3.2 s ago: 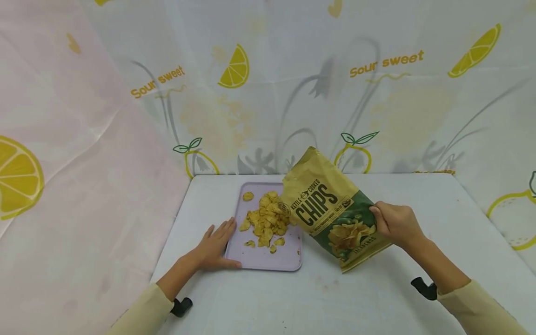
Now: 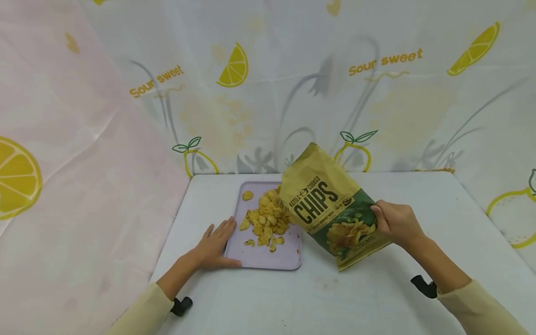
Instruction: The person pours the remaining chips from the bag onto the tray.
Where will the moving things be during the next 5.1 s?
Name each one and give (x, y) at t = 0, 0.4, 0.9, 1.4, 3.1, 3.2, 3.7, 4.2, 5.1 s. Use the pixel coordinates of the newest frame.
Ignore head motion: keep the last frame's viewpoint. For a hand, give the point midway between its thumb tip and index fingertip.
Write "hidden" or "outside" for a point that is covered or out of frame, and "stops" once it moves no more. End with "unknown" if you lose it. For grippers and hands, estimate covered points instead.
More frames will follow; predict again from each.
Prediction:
yellow and green chip bag: (332, 207) (333, 208) (333, 208) (333, 205) (323, 192) (322, 189) (330, 193) (334, 191) (343, 195)

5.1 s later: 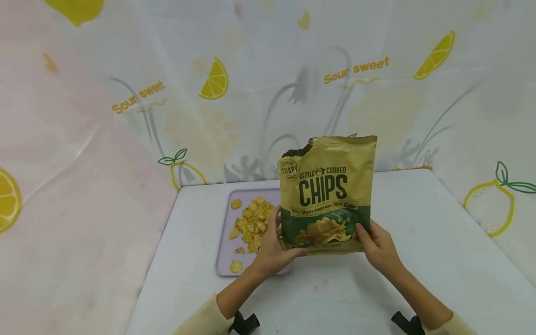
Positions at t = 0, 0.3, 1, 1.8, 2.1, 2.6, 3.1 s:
yellow and green chip bag: (326, 197) (325, 193) (329, 199) (341, 222) stops
left hand: (291, 226) (289, 224) (299, 224) (318, 235) (322, 241) (325, 240) (326, 237)
right hand: (350, 226) (347, 218) (359, 219) (371, 238) (369, 241) (357, 238) (355, 245)

